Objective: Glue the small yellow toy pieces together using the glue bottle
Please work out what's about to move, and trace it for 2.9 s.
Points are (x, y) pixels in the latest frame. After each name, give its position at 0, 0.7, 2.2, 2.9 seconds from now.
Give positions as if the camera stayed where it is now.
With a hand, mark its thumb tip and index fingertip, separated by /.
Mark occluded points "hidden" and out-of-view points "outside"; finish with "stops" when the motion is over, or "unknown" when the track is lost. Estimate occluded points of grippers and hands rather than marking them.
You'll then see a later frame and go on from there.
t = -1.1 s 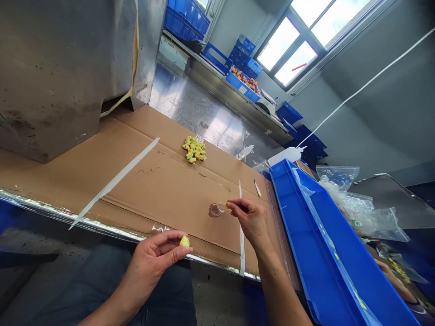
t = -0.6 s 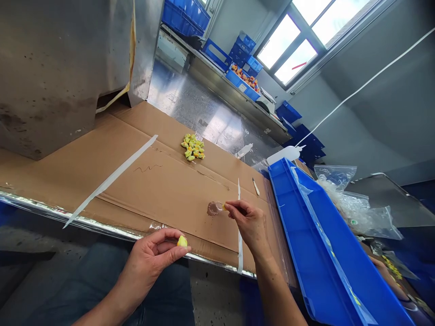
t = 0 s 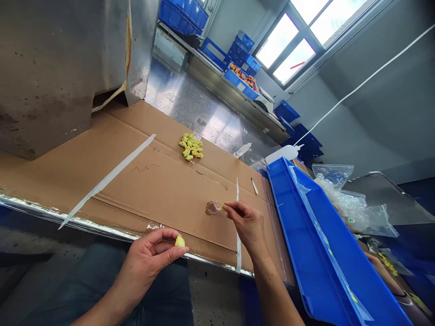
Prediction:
yellow toy body piece: (179, 242) (186, 243) (191, 262) (191, 263)
small yellow toy piece: (223, 208) (249, 221) (202, 255) (199, 258)
left hand: (185, 245)/(181, 240) (187, 244)/(187, 233) (196, 269)/(189, 249) (197, 271)/(190, 254)
right hand: (226, 205)/(224, 207) (251, 215)/(247, 216) (204, 255)/(200, 254) (201, 255)/(196, 258)

